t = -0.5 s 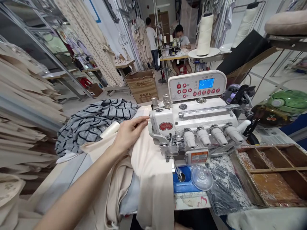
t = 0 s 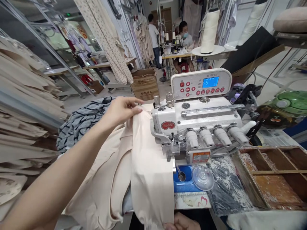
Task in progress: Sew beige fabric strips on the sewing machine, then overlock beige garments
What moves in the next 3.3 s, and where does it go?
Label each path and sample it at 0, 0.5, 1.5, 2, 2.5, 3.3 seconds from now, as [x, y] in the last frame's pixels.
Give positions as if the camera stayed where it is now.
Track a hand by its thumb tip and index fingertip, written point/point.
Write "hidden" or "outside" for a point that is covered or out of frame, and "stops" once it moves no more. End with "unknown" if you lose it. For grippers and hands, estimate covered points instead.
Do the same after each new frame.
beige garment: [134, 163] [131, 154] [121, 151] [121, 143] [111, 149] [110, 160]
left hand: [143, 109]/[144, 103] [158, 147]/[163, 137] [155, 164]/[167, 168] [153, 154]/[164, 159] [147, 149]/[155, 152] [109, 187]/[94, 168]

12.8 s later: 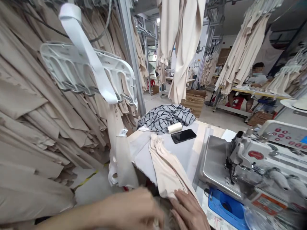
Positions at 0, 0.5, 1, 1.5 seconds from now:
beige garment: [168, 188] [167, 187] [173, 191] [189, 225]
left hand: [162, 209]/[163, 209] [169, 136]/[167, 135] [174, 134]/[174, 135] [193, 157]/[191, 161]
right hand: [175, 210]/[170, 201] [186, 188]/[187, 184] [177, 191]/[177, 186] [189, 177]/[190, 195]

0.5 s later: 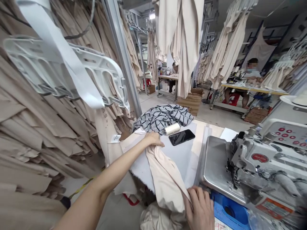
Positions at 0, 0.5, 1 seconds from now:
beige garment: [166, 195] [171, 208] outside
left hand: [166, 138]/[164, 138] [169, 142]/[170, 142] [192, 172]/[189, 175]
right hand: [186, 195]/[187, 191] [176, 203]/[175, 197] [188, 193]/[190, 214]

